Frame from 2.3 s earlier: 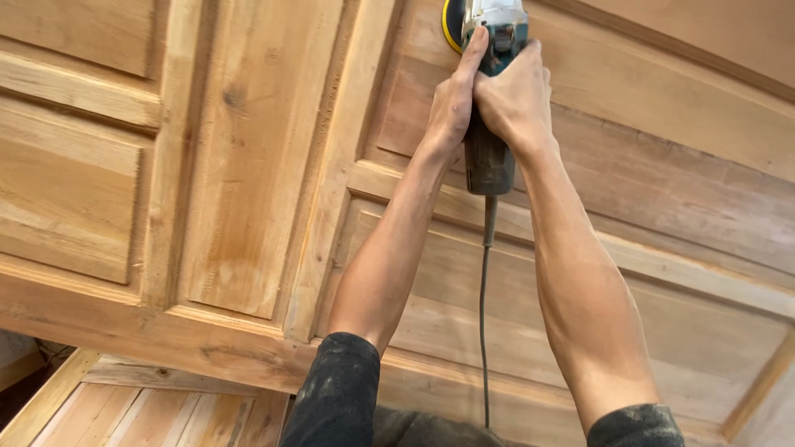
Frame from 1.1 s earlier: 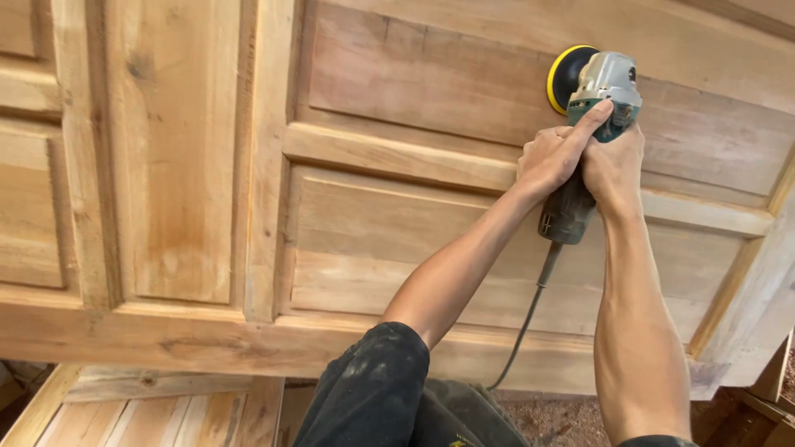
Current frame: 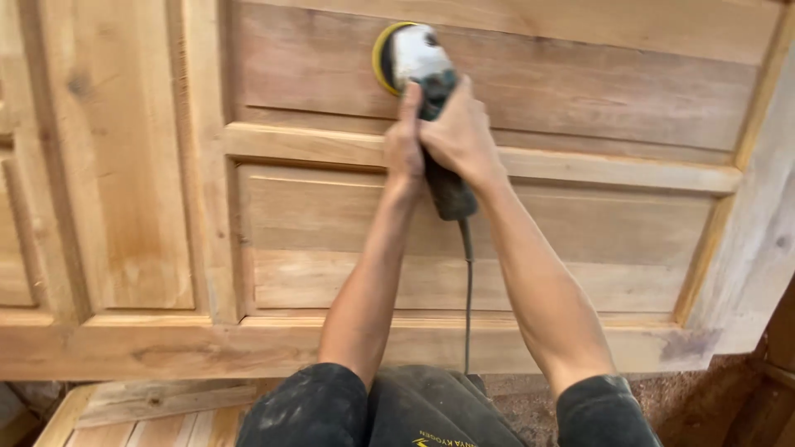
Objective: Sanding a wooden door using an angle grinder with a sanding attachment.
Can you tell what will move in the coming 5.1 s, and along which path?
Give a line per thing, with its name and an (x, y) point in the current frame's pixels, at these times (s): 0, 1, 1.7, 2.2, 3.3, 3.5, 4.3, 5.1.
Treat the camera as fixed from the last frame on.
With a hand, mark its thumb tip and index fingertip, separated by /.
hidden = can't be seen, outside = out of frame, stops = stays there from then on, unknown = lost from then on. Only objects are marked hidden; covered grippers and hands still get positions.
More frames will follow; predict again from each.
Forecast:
angle grinder with yellow sanding pad: (434, 99) (706, 124) (745, 154) (732, 157) (652, 160) (597, 157) (279, 190) (158, 375)
left hand: (414, 91)/(436, 105) (727, 109)/(691, 153) (788, 138)/(729, 147) (772, 143)/(730, 154) (658, 134)/(615, 150) (597, 129)/(567, 142) (228, 202)/(280, 199) (185, 412)/(221, 381)
right hand: (405, 114)/(448, 92) (666, 123)/(689, 104) (732, 138)/(734, 158) (728, 144)/(720, 162) (666, 167)/(676, 160) (604, 173)/(619, 157) (227, 221)/(275, 187) (143, 413)/(165, 354)

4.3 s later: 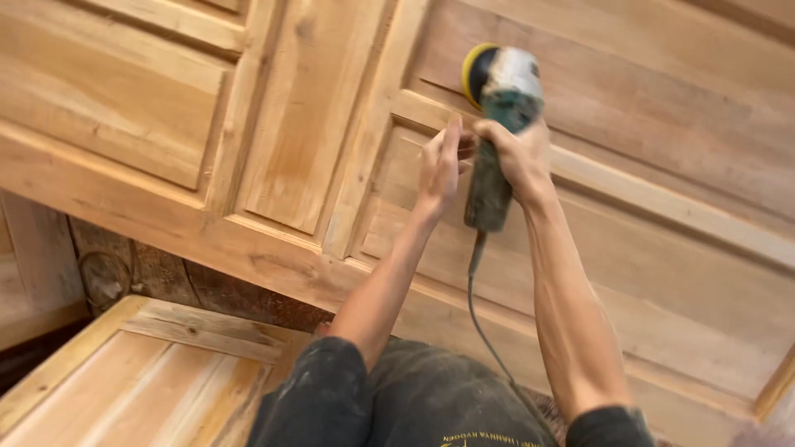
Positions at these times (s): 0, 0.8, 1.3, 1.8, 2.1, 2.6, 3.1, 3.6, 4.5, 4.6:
angle grinder with yellow sanding pad: (506, 119) (324, 240) (337, 224) (412, 152) (420, 115) outside outside (421, 69) (413, 161) (368, 157)
left hand: (459, 117)/(475, 134) (327, 278)/(349, 270) (311, 225)/(352, 225) (398, 150)/(428, 162) (402, 105)/(432, 130) outside outside (404, 40)/(437, 100) (408, 155)/(445, 177) (338, 147)/(387, 159)
right hand: (464, 128)/(492, 119) (303, 265)/(329, 227) (319, 242)/(346, 212) (386, 154)/(417, 146) (399, 113)/(429, 108) outside outside (395, 75)/(417, 67) (388, 163)/(423, 159) (351, 165)/(389, 157)

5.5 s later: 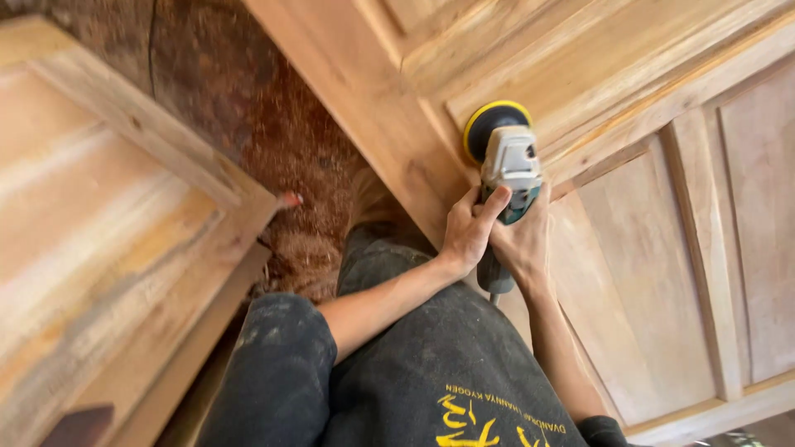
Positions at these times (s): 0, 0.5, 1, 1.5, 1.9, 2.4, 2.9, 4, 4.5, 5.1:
angle grinder with yellow sanding pad: (508, 199) (509, 159) (491, 164) (486, 173) (526, 200) (526, 207) (514, 196) (505, 168) (570, 140) (536, 149)
left hand: (518, 191)/(507, 195) (515, 144)/(518, 154) (501, 153)/(498, 159) (479, 170)/(499, 180) (514, 192)/(515, 202) (534, 206)/(529, 214) (518, 193)/(517, 209) (527, 158)/(524, 168) (575, 130)/(576, 165) (537, 141)/(543, 171)
right hand: (474, 197)/(516, 183) (474, 161)/(519, 151) (476, 179)/(516, 166) (457, 180)/(492, 159) (494, 199)/(531, 193) (493, 207)/(530, 203) (477, 190)/(518, 182) (461, 167)/(501, 156) (540, 145)/(556, 126) (502, 153)/(541, 133)

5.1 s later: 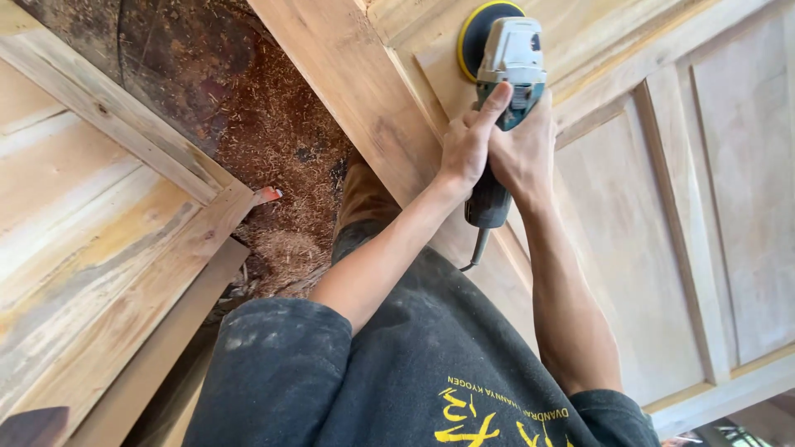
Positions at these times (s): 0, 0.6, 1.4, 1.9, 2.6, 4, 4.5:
angle grinder with yellow sanding pad: (506, 107) (499, 92) (492, 163) (492, 173) (593, 100) (507, 169) (528, 123)
left hand: (507, 94)/(512, 133) (497, 65)/(491, 93) (504, 152)/(499, 176) (501, 165)/(496, 186) (606, 93)/(579, 138) (520, 165)/(507, 196) (543, 111)/(527, 139)
right hand: (469, 111)/(510, 91) (457, 79)/(504, 80) (451, 154)/(492, 145) (456, 164)/(495, 163) (549, 95)/(582, 97) (466, 158)/(508, 157) (495, 116)/(523, 112)

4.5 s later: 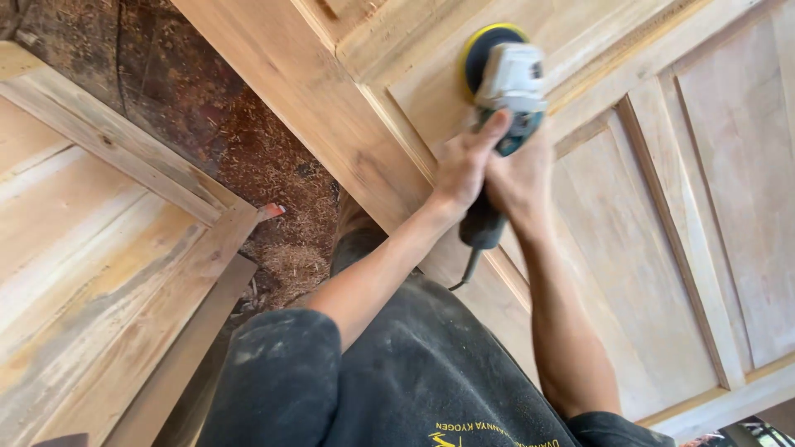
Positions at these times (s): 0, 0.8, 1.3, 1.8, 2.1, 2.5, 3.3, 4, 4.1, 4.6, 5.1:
angle grinder with yellow sanding pad: (504, 128) (475, 111) (473, 74) (446, 107) (455, 93) (470, 71) outside outside outside outside outside
left hand: (514, 115)/(511, 143) (474, 109)/(446, 146) (509, 50)/(473, 104) (466, 94)/(424, 139) (468, 85)/(419, 122) (496, 58)/(435, 99) outside/(492, 36) outside outside/(498, 6) outside outside
right hand: (467, 127)/(496, 118) (451, 74)/(485, 89) (434, 60)/(472, 83) (426, 71)/(455, 105) (448, 39)/(461, 91) (467, 20)/(473, 80) outside/(489, 31) outside outside outside outside

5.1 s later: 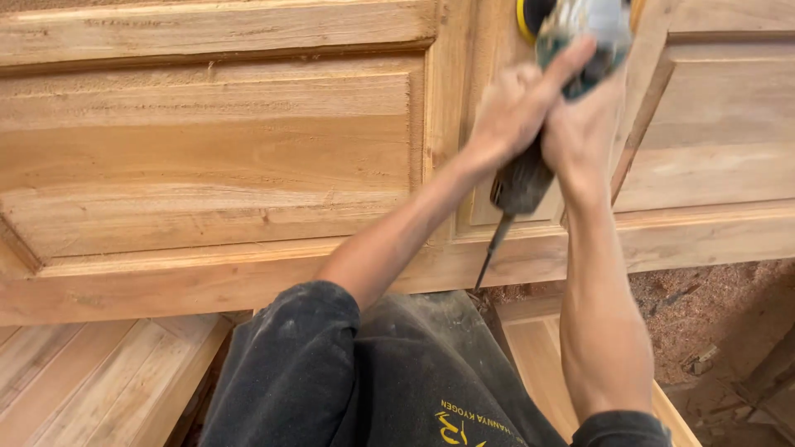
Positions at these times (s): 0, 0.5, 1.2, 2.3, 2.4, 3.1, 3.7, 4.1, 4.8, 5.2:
angle grinder with yellow sanding pad: (571, 75) (568, 98) (558, 37) (537, 98) (540, 143) (512, 252) (506, 275) (502, 282) (517, 250) (567, 116)
left hand: (583, 59)/(550, 115) (580, 86)/(544, 137) (564, 20)/(544, 89) (544, 84)/(510, 134) (540, 134)/(514, 172) (527, 256)/(501, 257) (519, 278)/(500, 284) (513, 280)/(491, 292) (536, 251)/(507, 265) (580, 107)/(530, 160)
right hand: (539, 55)/(578, 31) (527, 94)/(587, 71) (526, 25)/(568, 14) (482, 91)/(529, 73) (489, 136)/(535, 118) (476, 236)/(518, 226) (474, 266)/(514, 258) (471, 273)/(511, 267) (484, 243)/(523, 230) (538, 105)/(579, 83)

